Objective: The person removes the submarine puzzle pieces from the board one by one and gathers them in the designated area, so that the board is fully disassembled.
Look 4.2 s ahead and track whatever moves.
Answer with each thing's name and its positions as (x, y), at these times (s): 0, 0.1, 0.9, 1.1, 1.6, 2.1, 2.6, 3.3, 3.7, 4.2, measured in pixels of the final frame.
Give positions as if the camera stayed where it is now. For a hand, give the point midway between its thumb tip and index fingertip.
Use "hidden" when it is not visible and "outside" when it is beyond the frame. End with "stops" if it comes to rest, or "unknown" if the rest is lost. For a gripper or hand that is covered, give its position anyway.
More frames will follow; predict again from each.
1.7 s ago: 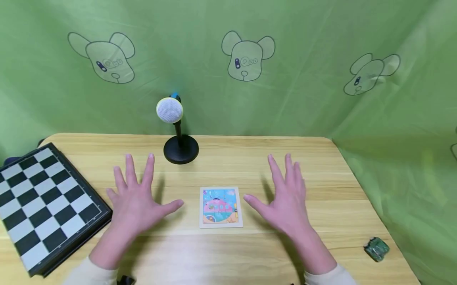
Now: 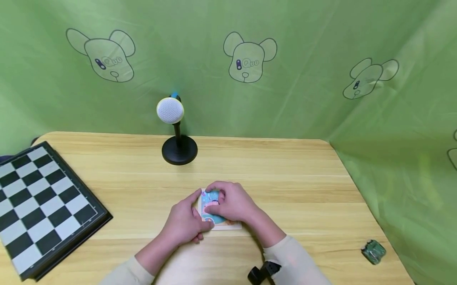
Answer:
blue corner puzzle piece with pink fish: (207, 197) (207, 197) (207, 196) (207, 196) (207, 196) (208, 195) (208, 197) (207, 198) (219, 198) (240, 197)
right hand: (217, 199) (217, 200) (217, 200) (217, 199) (218, 199) (219, 199) (220, 200) (223, 198) (234, 199) (254, 197)

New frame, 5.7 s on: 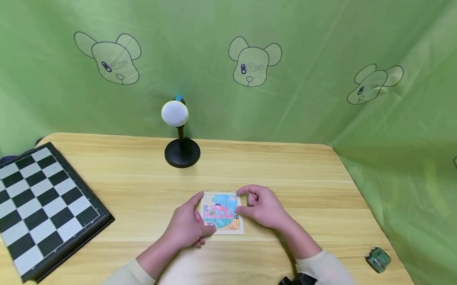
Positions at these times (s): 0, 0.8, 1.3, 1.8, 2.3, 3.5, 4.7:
blue edge puzzle piece: (221, 199) (221, 199) (219, 199) (219, 199) (224, 200) (259, 197) (269, 197)
right hand: (247, 201) (225, 205) (224, 204) (226, 202) (233, 202) (271, 198) (281, 198)

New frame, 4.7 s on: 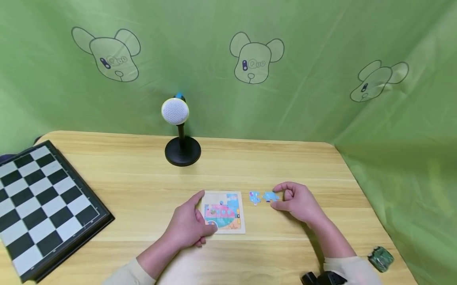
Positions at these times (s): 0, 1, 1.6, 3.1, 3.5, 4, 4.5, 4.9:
blue corner puzzle piece with pale spot: (233, 198) (233, 198) (233, 201) (234, 202) (250, 201) (271, 199) (285, 198) (286, 198)
right hand: (282, 197) (240, 208) (240, 208) (246, 205) (261, 203) (284, 201) (297, 199) (297, 198)

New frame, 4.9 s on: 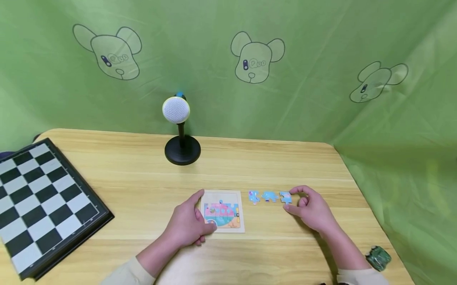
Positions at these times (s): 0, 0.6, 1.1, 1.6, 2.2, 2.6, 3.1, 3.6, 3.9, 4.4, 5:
right hand: (296, 198) (283, 198) (253, 201) (232, 205) (225, 210) stops

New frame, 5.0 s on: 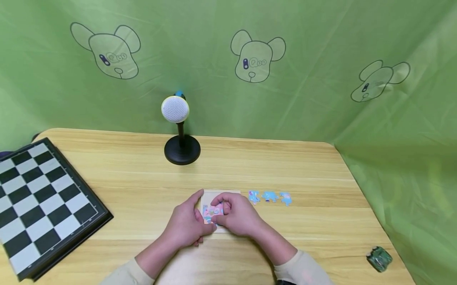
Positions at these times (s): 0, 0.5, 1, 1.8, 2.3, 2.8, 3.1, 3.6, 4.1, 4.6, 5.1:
pink submarine tail puzzle piece: (210, 211) (212, 209) (235, 205) (255, 213) stops
right hand: (223, 212) (226, 209) (248, 206) (268, 213) (267, 212) (241, 212) (232, 210) (232, 211) (232, 212) stops

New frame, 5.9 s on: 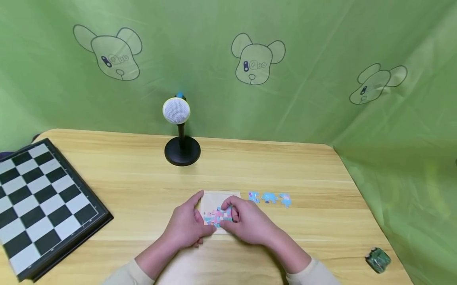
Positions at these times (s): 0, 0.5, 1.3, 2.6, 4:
pink submarine body puzzle piece: (219, 215) (219, 213) (246, 209) (273, 214) (272, 213)
right hand: (233, 217) (230, 216) (258, 210) (285, 214) (241, 214)

